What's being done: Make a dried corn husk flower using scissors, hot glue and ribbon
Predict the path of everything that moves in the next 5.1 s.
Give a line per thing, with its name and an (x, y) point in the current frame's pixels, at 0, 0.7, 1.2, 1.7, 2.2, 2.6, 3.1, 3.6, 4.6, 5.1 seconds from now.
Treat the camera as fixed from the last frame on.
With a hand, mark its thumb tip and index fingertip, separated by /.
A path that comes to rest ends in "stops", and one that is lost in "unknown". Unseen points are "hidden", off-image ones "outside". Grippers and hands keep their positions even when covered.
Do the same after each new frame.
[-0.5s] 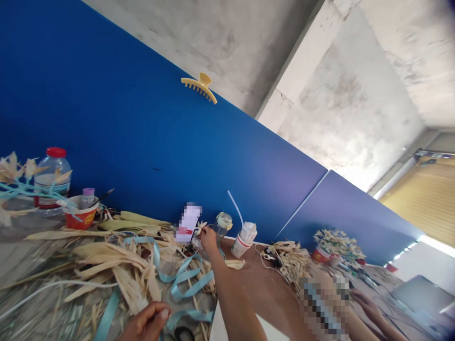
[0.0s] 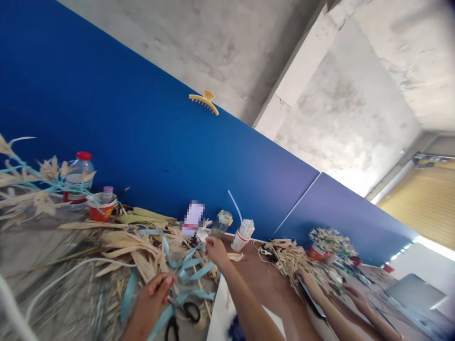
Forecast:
pale corn husk piece: hidden hidden hidden hidden hidden hidden (209, 288) (194, 281) (190, 276) (174, 269)
left hand: (174, 274)/(175, 281) (138, 267)/(136, 263) (154, 266)/(154, 268) (155, 268)/(156, 269) (157, 274)/(156, 268) (159, 273)/(157, 268) (172, 275)/(171, 273) (193, 296)/(190, 295) (185, 281)/(179, 281) (174, 271)/(167, 268)
right hand: (206, 245)/(201, 244) (152, 267)/(148, 264) (168, 256)/(165, 255) (183, 258)/(179, 264) (202, 314)/(197, 319) (204, 331)/(203, 319) (209, 289)/(210, 294) (197, 278)/(199, 282) (199, 278)/(199, 283) (186, 311)/(185, 309)

